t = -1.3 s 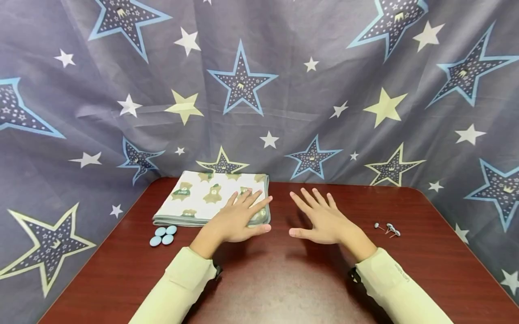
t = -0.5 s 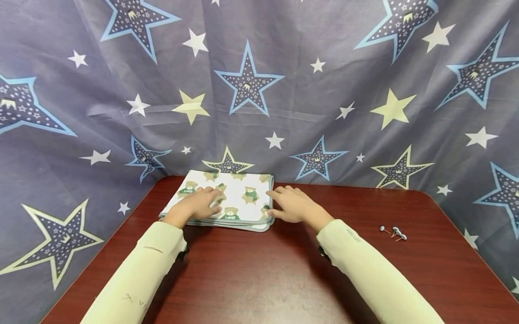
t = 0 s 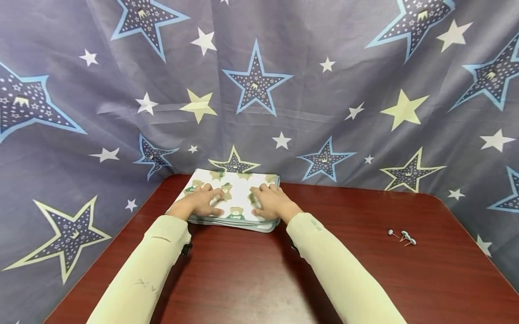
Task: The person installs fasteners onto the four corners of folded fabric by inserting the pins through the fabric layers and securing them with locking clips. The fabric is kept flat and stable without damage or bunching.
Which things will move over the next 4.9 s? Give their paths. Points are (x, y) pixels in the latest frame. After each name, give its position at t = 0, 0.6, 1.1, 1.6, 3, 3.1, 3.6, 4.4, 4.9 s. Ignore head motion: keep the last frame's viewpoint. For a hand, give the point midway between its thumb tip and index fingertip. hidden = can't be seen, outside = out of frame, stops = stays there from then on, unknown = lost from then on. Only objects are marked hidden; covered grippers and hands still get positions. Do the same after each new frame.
folded bear-print fabric: (230, 199) (228, 199) (230, 199) (239, 201) (276, 206) (279, 207) (287, 208) (292, 210) (292, 210)
left hand: (217, 204) (220, 208) (225, 208) (233, 209) (272, 215) (274, 215) (282, 217) stops
right hand: (244, 200) (244, 206) (248, 207) (257, 209) (298, 216) (301, 216) (309, 218) (316, 220) (314, 219)

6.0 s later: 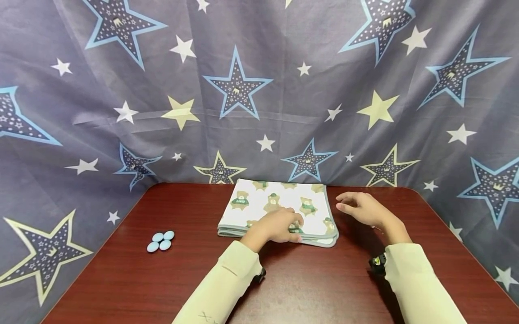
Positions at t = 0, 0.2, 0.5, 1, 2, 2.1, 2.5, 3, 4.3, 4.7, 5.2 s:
blue-headed fastener pin: hidden hidden hidden hidden hidden hidden hidden (345, 207) (324, 210) (321, 207) (318, 204)
left hand: (295, 232) (295, 233) (296, 229) (296, 223) (296, 217) (296, 216) (295, 210) (293, 207) (293, 209) (293, 210) (296, 215)
right hand: (329, 202) (340, 201) (348, 210) (360, 224) (363, 220) (361, 219) (347, 209) (334, 206) (315, 210) (313, 205) (310, 204)

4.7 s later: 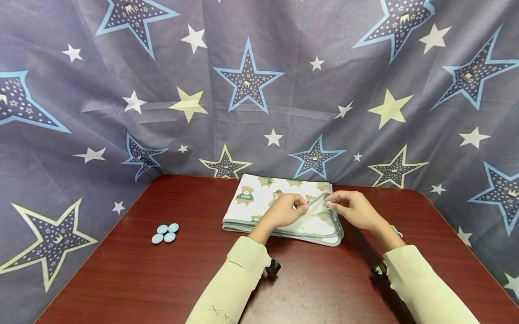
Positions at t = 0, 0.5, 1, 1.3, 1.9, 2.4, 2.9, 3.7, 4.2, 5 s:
left hand: (300, 207) (303, 212) (303, 214) (303, 214) (303, 219) (303, 220) (302, 221) (270, 208) (211, 209) (175, 223)

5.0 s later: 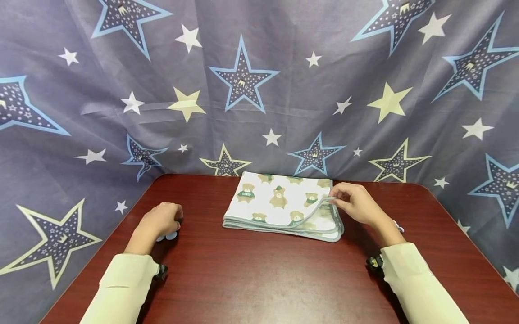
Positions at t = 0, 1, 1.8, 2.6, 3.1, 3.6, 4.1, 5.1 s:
round light blue locking clip: hidden (182, 213) (228, 192) (273, 184) (295, 184) (308, 186) (316, 189) (321, 191)
left hand: (175, 222) (181, 213) (226, 191) (265, 180) (286, 181) (301, 185) (308, 187) (314, 189)

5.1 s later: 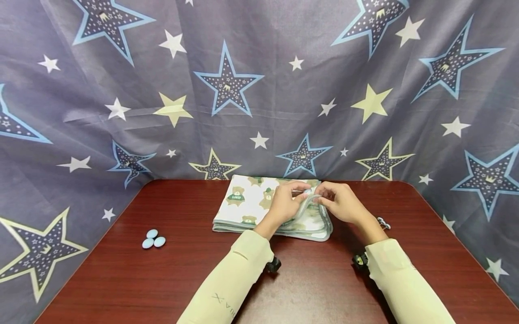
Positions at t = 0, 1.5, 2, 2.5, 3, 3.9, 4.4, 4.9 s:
blue-headed fastener pin: hidden hidden hidden hidden hidden (366, 210) (356, 207) (349, 208)
left hand: (302, 189) (304, 198) (290, 186) (265, 176) (253, 182) (249, 177) (264, 183) (288, 213)
right hand: (308, 199) (309, 199) (324, 199) (350, 208) (363, 216) (357, 205) (346, 206) (337, 210)

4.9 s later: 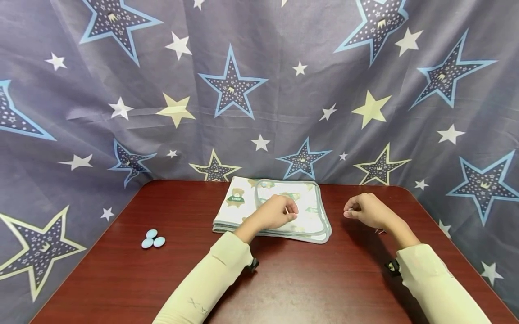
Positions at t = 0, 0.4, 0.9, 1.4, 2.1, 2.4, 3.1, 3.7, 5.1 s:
blue-headed fastener pin: (348, 211) (343, 211) hidden hidden (323, 217) (321, 213) (318, 209) (315, 206) hidden
left hand: (288, 214) (294, 230) (293, 230) (294, 228) (291, 213) (289, 209) stops
right hand: (337, 213) (332, 213) (324, 219) (317, 220) (311, 221) (309, 219) (305, 211) (303, 205) (306, 201)

